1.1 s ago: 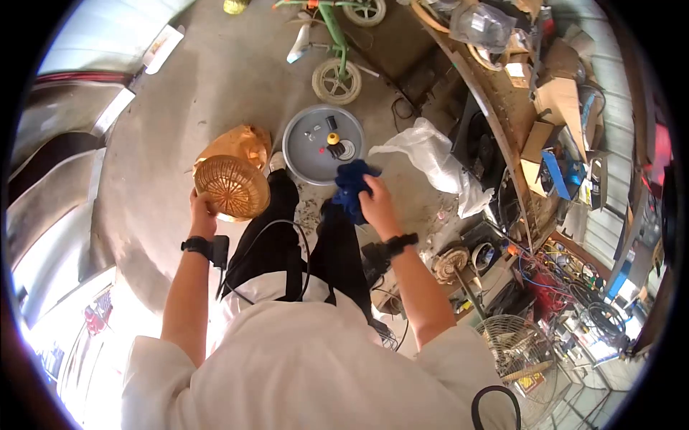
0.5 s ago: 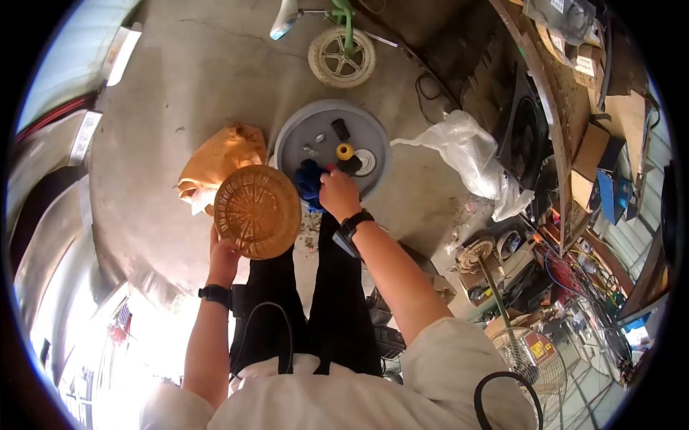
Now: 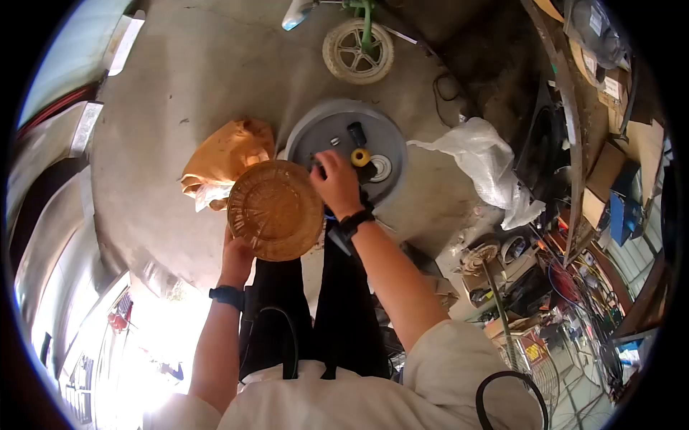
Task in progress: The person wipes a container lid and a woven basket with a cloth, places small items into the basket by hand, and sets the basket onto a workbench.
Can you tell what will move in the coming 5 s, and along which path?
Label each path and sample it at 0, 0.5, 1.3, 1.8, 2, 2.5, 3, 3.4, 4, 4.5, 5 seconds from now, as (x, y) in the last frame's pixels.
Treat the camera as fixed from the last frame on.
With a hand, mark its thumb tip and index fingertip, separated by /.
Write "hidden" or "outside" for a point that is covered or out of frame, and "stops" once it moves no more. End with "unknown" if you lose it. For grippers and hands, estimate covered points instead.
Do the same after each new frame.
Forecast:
round woven basket: (276, 211) (272, 203) (281, 197) (280, 194) (286, 191) (269, 192) (293, 192) (310, 194) (269, 192) (294, 197) (264, 199)
black cylindrical part: (356, 133) (356, 133) (356, 133) (349, 137) (316, 173) (290, 170) (314, 170) (335, 173) (287, 169) (318, 176) (281, 179)
yellow tape roll: (361, 157) (361, 157) (361, 157) (361, 157) (361, 157) (359, 156) (341, 168) (309, 163) (273, 157) (300, 162) (260, 169)
black square block: (366, 171) (366, 171) (366, 171) (366, 171) (366, 171) (366, 171) (366, 171) (366, 171) (363, 168) (272, 188) (244, 190)
small silver metal part: (314, 159) (307, 160) (295, 160) (292, 157) (302, 154) hidden hidden hidden hidden hidden hidden
small silver metal part: (335, 141) (333, 136) (303, 177) (297, 162) (306, 158) hidden hidden hidden hidden hidden hidden
left hand: (247, 245)/(243, 213) (243, 241)/(239, 208) (247, 236)/(242, 197) (248, 233)/(243, 196) (254, 230)/(249, 193) (239, 232)/(234, 195) (259, 230)/(255, 193) (274, 228)/(271, 192) (240, 230)/(234, 197) (260, 232)/(258, 197) (237, 235)/(236, 207)
right hand: (318, 167)/(319, 159) (325, 150)/(321, 142) (317, 166)/(323, 161) (343, 148)/(350, 139) (317, 184)/(323, 167) (358, 159)/(368, 149) (348, 169)/(338, 168) (285, 188)/(291, 176) (352, 180)/(368, 159) (274, 203)/(275, 176) (340, 175)/(345, 172)

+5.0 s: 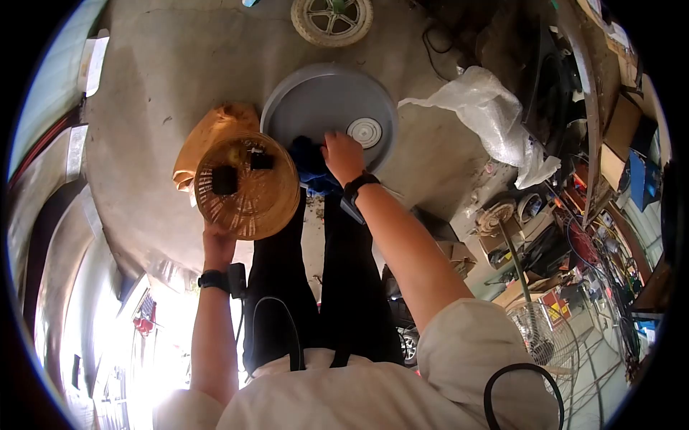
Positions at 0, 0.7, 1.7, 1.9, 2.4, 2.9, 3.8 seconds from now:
round woven basket: (247, 185) (275, 172) (256, 189) (237, 198) (237, 177) (481, 290) (591, 251)
dark blue cloth: (312, 168) (312, 168) (318, 168) (339, 196) (507, 276) (462, 342) (536, 294)
black cylindrical part: (262, 161) (296, 146) (274, 164) (256, 171) (277, 146) (535, 285) (579, 267)
yellow tape roll: (240, 154) (269, 136) (247, 156) (228, 163) (228, 120) (555, 267) (604, 250)
black square block: (224, 180) (247, 163) (233, 185) (211, 198) (185, 187) (512, 346) (609, 249)
small red piece: (323, 146) (301, 174) hidden hidden hidden hidden hidden
left hand: (224, 228)/(220, 198) (243, 221)/(234, 181) (228, 236)/(221, 203) (214, 251)/(203, 212) (182, 250)/(177, 200) (362, 350)/(414, 284) (577, 302)/(590, 267)
right hand: (324, 147)/(329, 142) (307, 175)/(307, 175) (332, 186)/(329, 167) (353, 198)/(351, 188) (492, 267)/(497, 253) (499, 343)/(507, 315) (573, 282)/(574, 267)

